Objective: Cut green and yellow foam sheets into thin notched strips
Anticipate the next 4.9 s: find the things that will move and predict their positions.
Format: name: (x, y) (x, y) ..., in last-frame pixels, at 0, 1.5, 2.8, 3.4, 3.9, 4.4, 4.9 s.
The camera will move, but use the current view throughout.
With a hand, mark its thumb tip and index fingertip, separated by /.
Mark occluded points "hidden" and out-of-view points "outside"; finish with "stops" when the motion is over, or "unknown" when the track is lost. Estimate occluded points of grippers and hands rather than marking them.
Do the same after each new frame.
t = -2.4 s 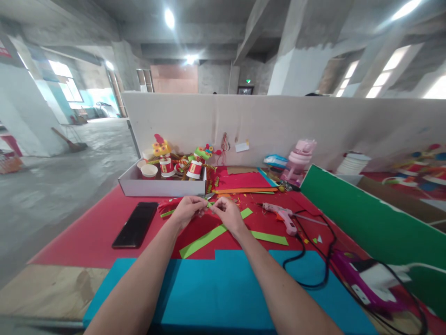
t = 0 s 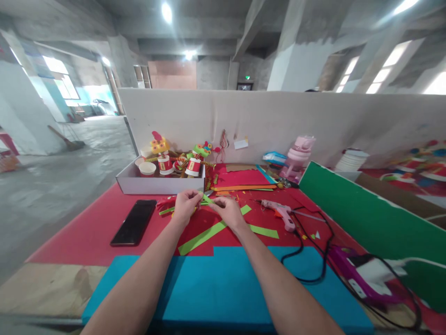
lime green foam strip: (254, 229) (257, 234) (256, 233) (220, 201) (213, 200) stops

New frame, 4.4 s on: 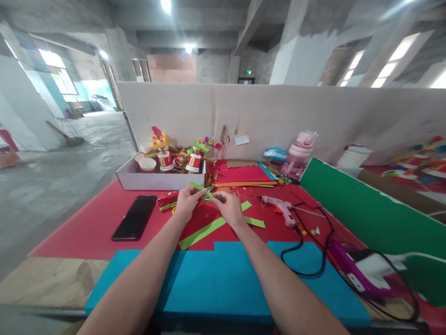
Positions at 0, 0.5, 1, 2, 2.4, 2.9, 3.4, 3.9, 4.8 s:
right hand: (210, 198)/(210, 197) (211, 197)/(210, 202) (212, 196)/(210, 199) (212, 200)/(212, 206) (210, 201)/(210, 205) stops

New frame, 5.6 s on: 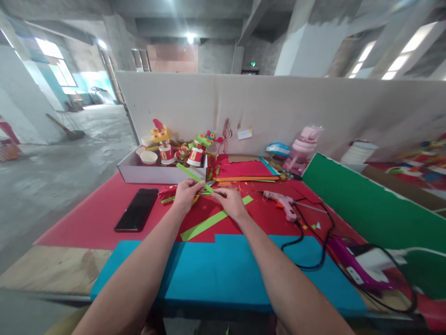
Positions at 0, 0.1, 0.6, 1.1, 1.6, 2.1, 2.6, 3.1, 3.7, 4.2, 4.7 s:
lime green foam strip: (208, 188) (208, 188) (209, 189) (210, 189) (209, 189) (205, 184) (205, 184) (205, 181) (199, 179) (198, 179) (193, 175)
left hand: (206, 181)/(202, 187) (206, 181)/(201, 188) (207, 181)/(203, 186) (211, 184)/(205, 191) (210, 184)/(204, 192) (210, 185)/(204, 192) (210, 184)/(204, 191) (215, 188)/(211, 193) (208, 183)/(204, 190) (208, 183)/(203, 190) (213, 187)/(208, 193)

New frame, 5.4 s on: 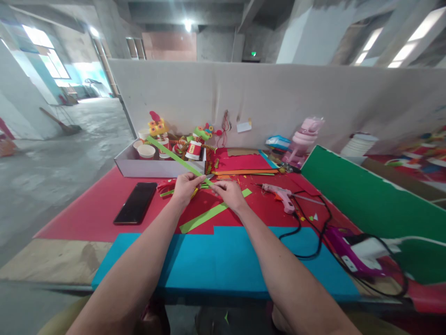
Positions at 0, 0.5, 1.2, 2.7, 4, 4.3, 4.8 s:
lime green foam strip: (187, 166) (187, 165) (186, 164) (178, 163) (179, 177) (181, 178) (166, 181)
left hand: (207, 176)/(201, 183) (207, 176)/(201, 183) (207, 176)/(201, 184) (206, 174)/(200, 182) (211, 173)/(208, 178) (214, 175)/(211, 180) (208, 173)/(206, 176)
right hand: (210, 185)/(209, 190) (211, 185)/(210, 189) (210, 185)/(210, 192) (211, 182)/(210, 188) (215, 175)/(211, 180) (219, 173)/(214, 182) (219, 176)/(222, 174)

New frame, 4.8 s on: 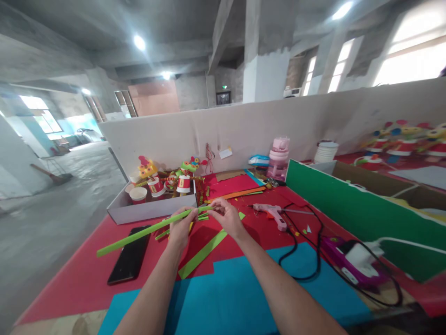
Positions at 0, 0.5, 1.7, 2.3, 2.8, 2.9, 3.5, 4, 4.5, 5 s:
lime green foam strip: (159, 226) (160, 212) (171, 198) (164, 199) (168, 198) (169, 199) (173, 201) (180, 198) (179, 208) (179, 213)
left hand: (198, 209)/(197, 212) (200, 210)/(199, 220) (203, 213)/(201, 218) (203, 214)/(200, 221) (200, 212)/(197, 220) (200, 211)/(197, 220) (200, 211)/(196, 220) (204, 214)/(199, 221) stops
right hand: (208, 211)/(211, 207) (207, 212)/(210, 213) (204, 215)/(205, 216) (204, 217)/(204, 219) (207, 210)/(206, 221) (206, 211)/(205, 218) (204, 217)/(206, 219) stops

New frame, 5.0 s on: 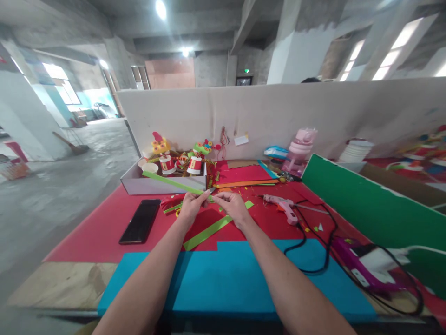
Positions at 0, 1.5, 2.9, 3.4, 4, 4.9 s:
lime green foam strip: (190, 190) (199, 190) (205, 194) (207, 194) (224, 169) (233, 202)
left hand: (210, 191)/(208, 204) (208, 190)/(205, 206) (205, 188)/(204, 202) (192, 182)/(197, 196) (178, 178)/(181, 186) (219, 223)/(210, 232)
right hand: (213, 197)/(212, 201) (214, 195)/(214, 202) (215, 196)/(218, 202) (219, 194)/(221, 201) (229, 185)/(230, 187) (218, 209)/(217, 208)

